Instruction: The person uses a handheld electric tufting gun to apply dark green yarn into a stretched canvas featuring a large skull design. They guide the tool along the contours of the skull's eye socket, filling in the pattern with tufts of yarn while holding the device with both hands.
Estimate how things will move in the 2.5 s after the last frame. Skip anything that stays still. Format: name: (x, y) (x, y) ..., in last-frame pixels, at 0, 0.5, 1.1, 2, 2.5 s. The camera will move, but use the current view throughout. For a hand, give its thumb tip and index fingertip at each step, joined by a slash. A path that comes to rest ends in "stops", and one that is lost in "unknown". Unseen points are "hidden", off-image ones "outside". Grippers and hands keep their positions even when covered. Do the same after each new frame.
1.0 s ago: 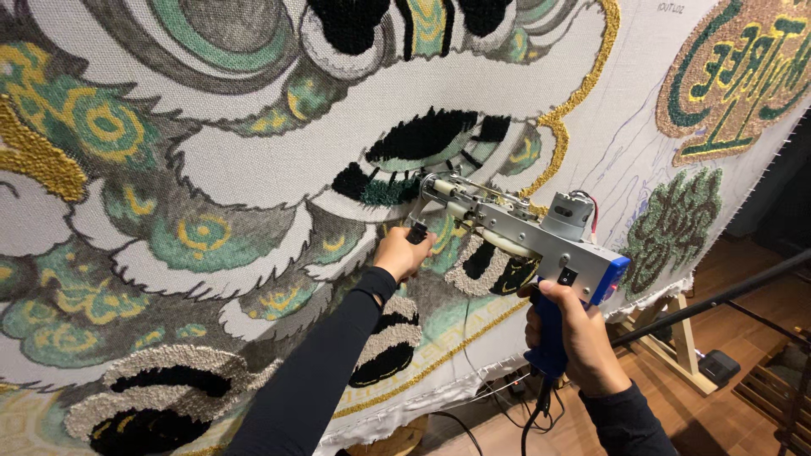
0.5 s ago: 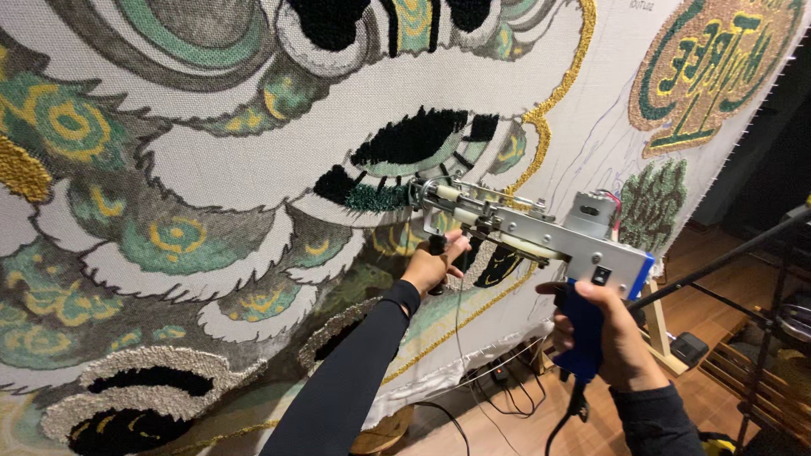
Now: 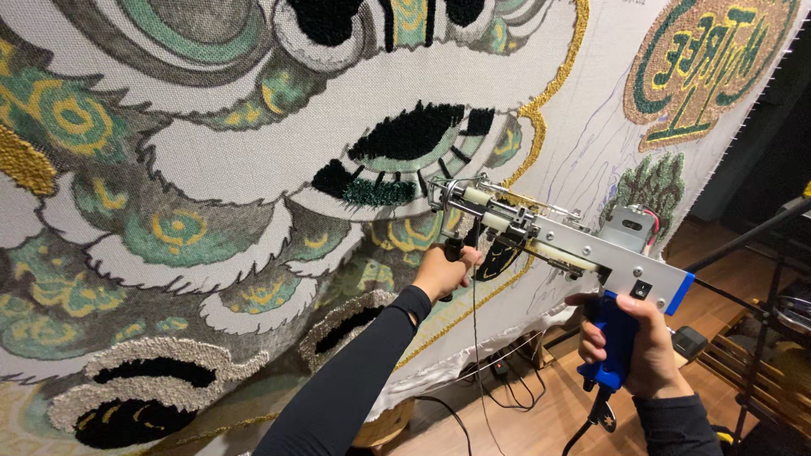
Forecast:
silver tufting gun with blue handle: (578, 250) (556, 254) (544, 250) (507, 240) (508, 233)
left hand: (478, 254)/(480, 258) (474, 263)/(473, 264) (466, 259)/(463, 260) (424, 237)/(424, 239) (418, 229)/(413, 238)
right hand: (624, 297)/(569, 302) (599, 302)/(560, 310) (584, 296)/(547, 306) (514, 284)/(507, 291) (515, 277)/(504, 287)

